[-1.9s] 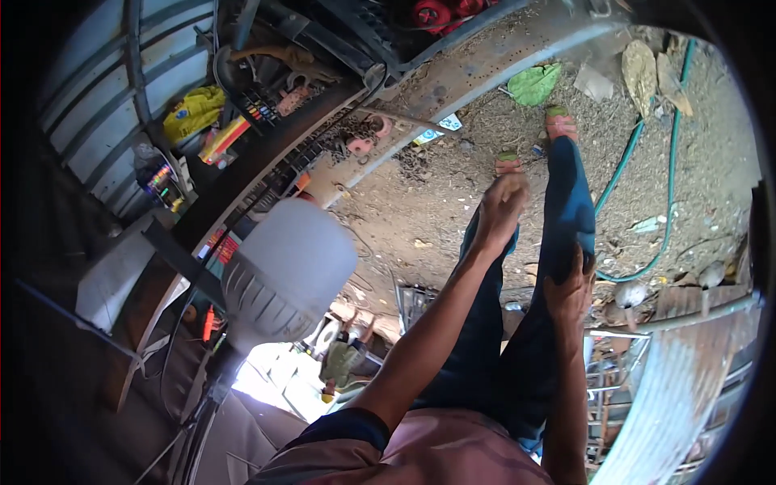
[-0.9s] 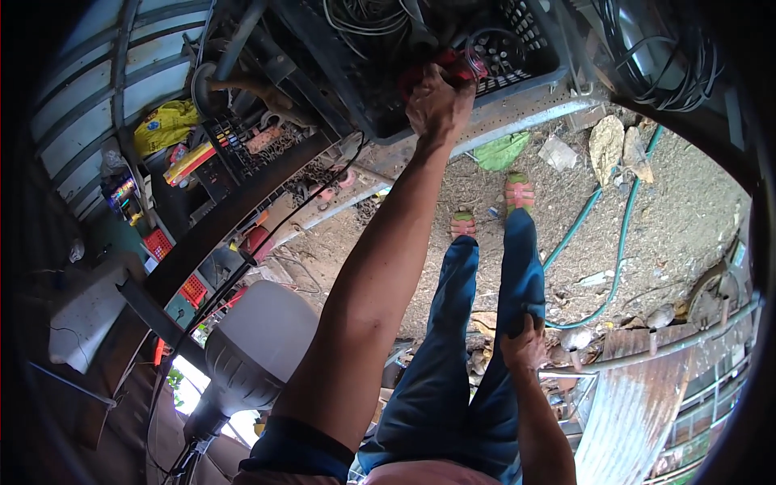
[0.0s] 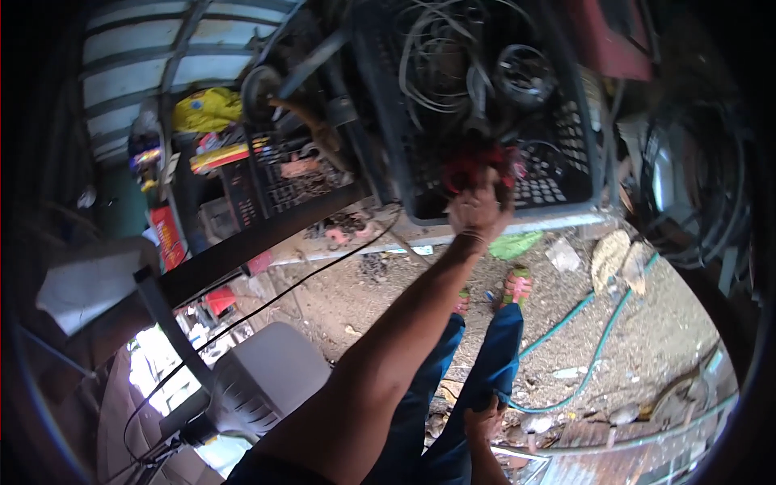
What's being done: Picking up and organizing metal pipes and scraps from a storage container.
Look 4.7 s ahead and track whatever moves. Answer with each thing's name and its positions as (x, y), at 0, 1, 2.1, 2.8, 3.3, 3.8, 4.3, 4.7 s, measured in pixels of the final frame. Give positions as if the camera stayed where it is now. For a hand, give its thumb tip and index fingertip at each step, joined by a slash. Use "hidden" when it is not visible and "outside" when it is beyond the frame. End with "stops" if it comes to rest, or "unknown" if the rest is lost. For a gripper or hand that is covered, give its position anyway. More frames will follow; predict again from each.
left hand: (506, 188)/(491, 180) (513, 197)/(505, 188) (520, 202)/(503, 181) (515, 203)/(499, 188) (513, 203)/(493, 185) (521, 202)/(498, 175) (499, 204)/(482, 177) (507, 200)/(493, 182)
right hand: (472, 412)/(498, 397) (482, 402)/(504, 386) (482, 401)/(506, 385) (481, 400)/(505, 386) (480, 400)/(504, 387) (522, 345)/(528, 344) (614, 180)/(600, 177) (598, 135)/(583, 170)

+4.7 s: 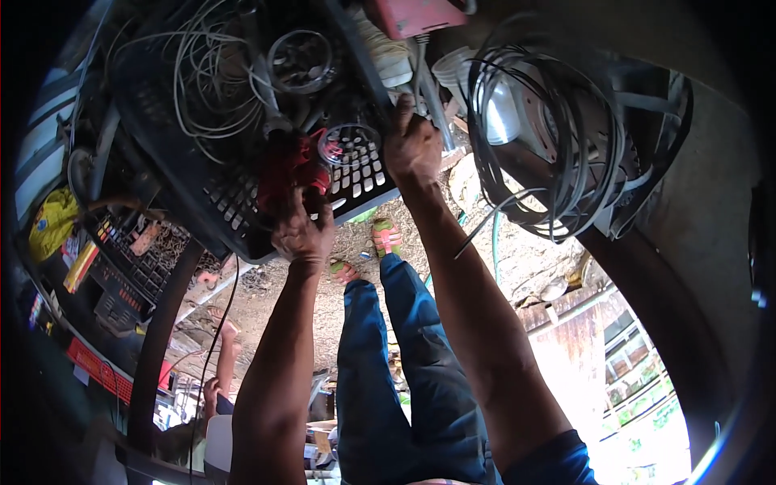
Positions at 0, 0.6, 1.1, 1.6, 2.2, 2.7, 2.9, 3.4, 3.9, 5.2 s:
left hand: (325, 200)/(304, 187) (319, 200)/(300, 190) (324, 198)/(303, 189) (333, 170)/(318, 153) (328, 172)/(328, 157) (328, 164)/(332, 152) (329, 164)/(332, 152) (328, 172)/(330, 155) (320, 166)/(315, 157) (324, 205)/(314, 191)
right hand: (403, 98)/(398, 133) (384, 123)/(397, 122) (379, 126)/(392, 115) (386, 126)/(403, 115) (386, 123)/(400, 124) (389, 122)/(401, 123) (390, 120)/(400, 123) (391, 120)/(400, 127) (383, 124)/(395, 122) (385, 122)/(402, 122)

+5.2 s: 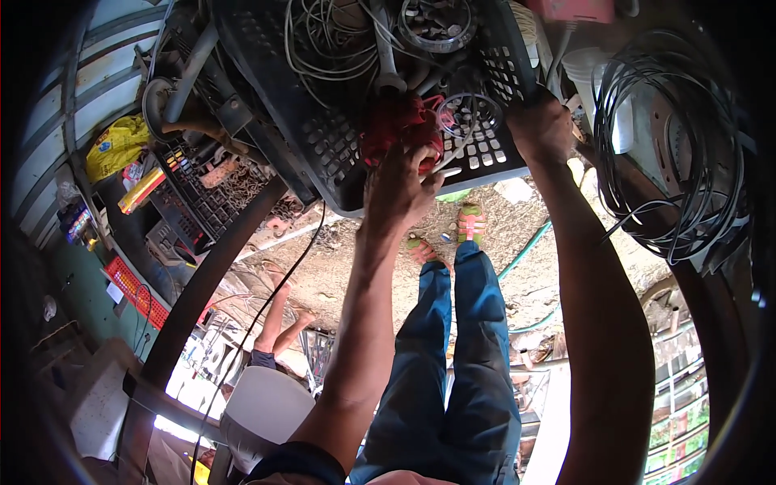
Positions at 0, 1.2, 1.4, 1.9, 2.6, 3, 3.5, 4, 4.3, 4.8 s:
red hydraulic bottle jack: (399, 129) (354, 122) (354, 122) (406, 125) (406, 124) (407, 124) (415, 124) (416, 126) (415, 127) (419, 134)
coil of gray-white wire: (332, 39) (271, 22) (348, 44) (333, 19) stops
left hand: (441, 168)/(433, 151) outside (288, 24)/(276, 7) (441, 153)/(412, 145) (442, 147)/(411, 141) (451, 142)/(419, 132) (444, 146)/(415, 133) (436, 142)/(408, 131) (433, 143)/(403, 133) (430, 135)/(411, 134)
right hand: (518, 99)/(532, 105) (487, 84)/(502, 89) (522, 104)/(536, 109) (514, 99)/(532, 108) (522, 104)/(537, 102) (515, 103)/(535, 106) (513, 105)/(529, 109) (505, 103)/(523, 107) (510, 98)/(522, 103) (510, 96)/(519, 101)

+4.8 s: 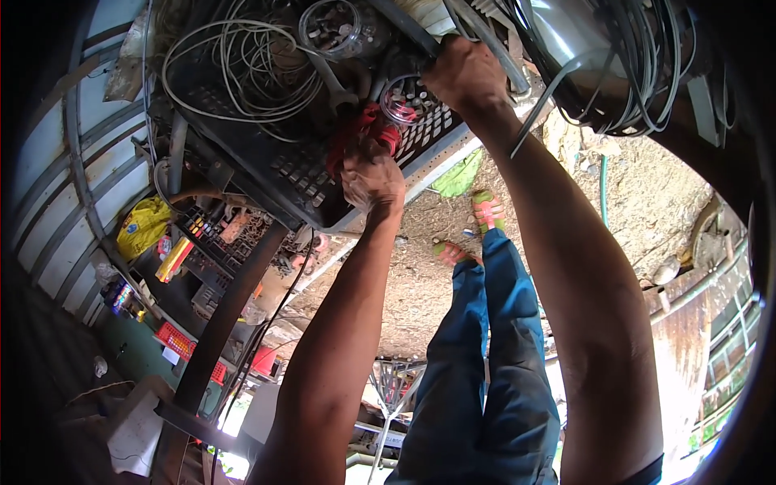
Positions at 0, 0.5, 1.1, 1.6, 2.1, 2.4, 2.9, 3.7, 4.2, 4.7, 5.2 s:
red hydraulic bottle jack: (363, 138) (370, 139) (355, 138) (361, 132) (343, 141) (348, 137) (345, 139) stops
left hand: (373, 135)/(363, 142) (382, 147)/(374, 135) (400, 148)/(379, 134) (389, 126)/(368, 135) (394, 151)/(357, 130) (398, 149)/(357, 132) (394, 148)/(359, 133) (394, 151)/(356, 130) (380, 134)/(360, 139) (381, 132)/(358, 133) (380, 134)/(354, 133)
right hand: (432, 65)/(447, 66) (430, 59)/(447, 56) (426, 75)/(454, 65) (446, 71)/(467, 66) (446, 68)/(473, 65) (454, 65)/(480, 62) (454, 64)/(477, 58) (449, 60)/(474, 61) (452, 67)/(476, 63) (481, 64)/(475, 59) (468, 75)/(459, 68)

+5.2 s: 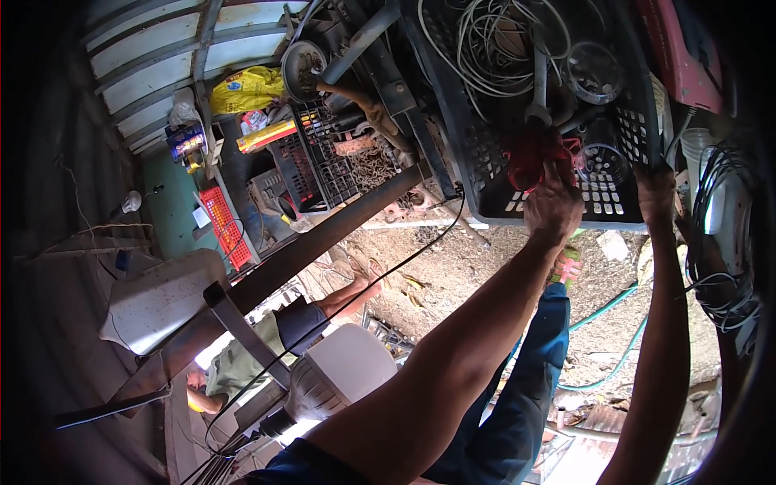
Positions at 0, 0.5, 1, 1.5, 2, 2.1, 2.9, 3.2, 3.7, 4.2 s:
red hydraulic bottle jack: (540, 156) (548, 158) (540, 158) (551, 157) (545, 158) (545, 158) (546, 158) (550, 159) (549, 160) (557, 168)
right hand: (635, 170)/(633, 160) (658, 166)/(650, 164) (667, 169)/(642, 151) (670, 174)/(647, 155) (658, 164)/(653, 166) (657, 164)/(652, 166) (637, 159)/(626, 159) (632, 161)/(632, 167) (632, 160)/(635, 170) (631, 155)/(640, 165)

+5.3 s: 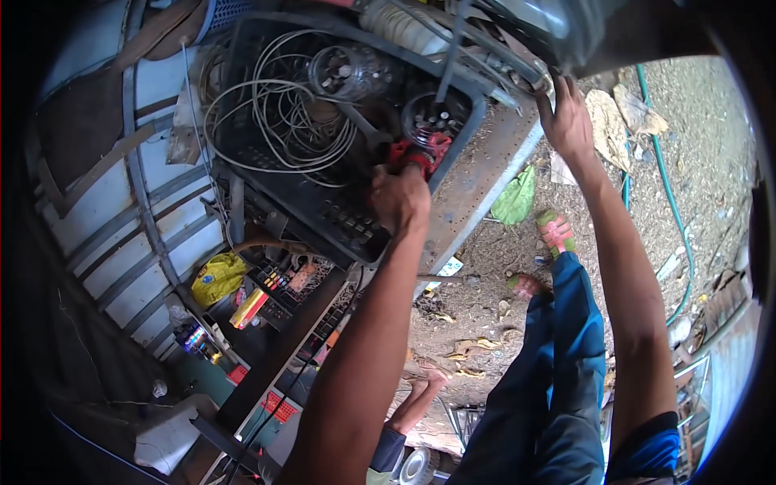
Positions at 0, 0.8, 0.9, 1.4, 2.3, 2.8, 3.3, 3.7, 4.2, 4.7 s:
red hydraulic bottle jack: (407, 164) (395, 167) (397, 166) (397, 167) (398, 168) (397, 169) (393, 173) (395, 173) (396, 184) (381, 171)
long silver metal pipe wrench handle: (500, 56) (530, 68) (565, 95) (549, 143) (547, 86) (610, 154) (620, 280) (366, 277) (344, 322) (536, 327)
left hand: (409, 165)/(396, 177) (416, 167)/(396, 170) (417, 163)/(398, 169) (413, 166)/(391, 169) (418, 166)/(398, 170) (420, 166)/(402, 169) (425, 166)/(401, 152) (424, 167)/(405, 149) (433, 158)/(414, 145) (385, 156)/(388, 160)
right hand: (543, 94)/(553, 74) (608, 171)/(623, 181) (631, 212)/(641, 221) (597, 322)/(599, 308) (605, 176)/(612, 180) (655, 293)/(659, 302) (658, 406)/(665, 414) (583, 307)/(587, 299) (531, 287)/(530, 280) (664, 410)/(669, 411)

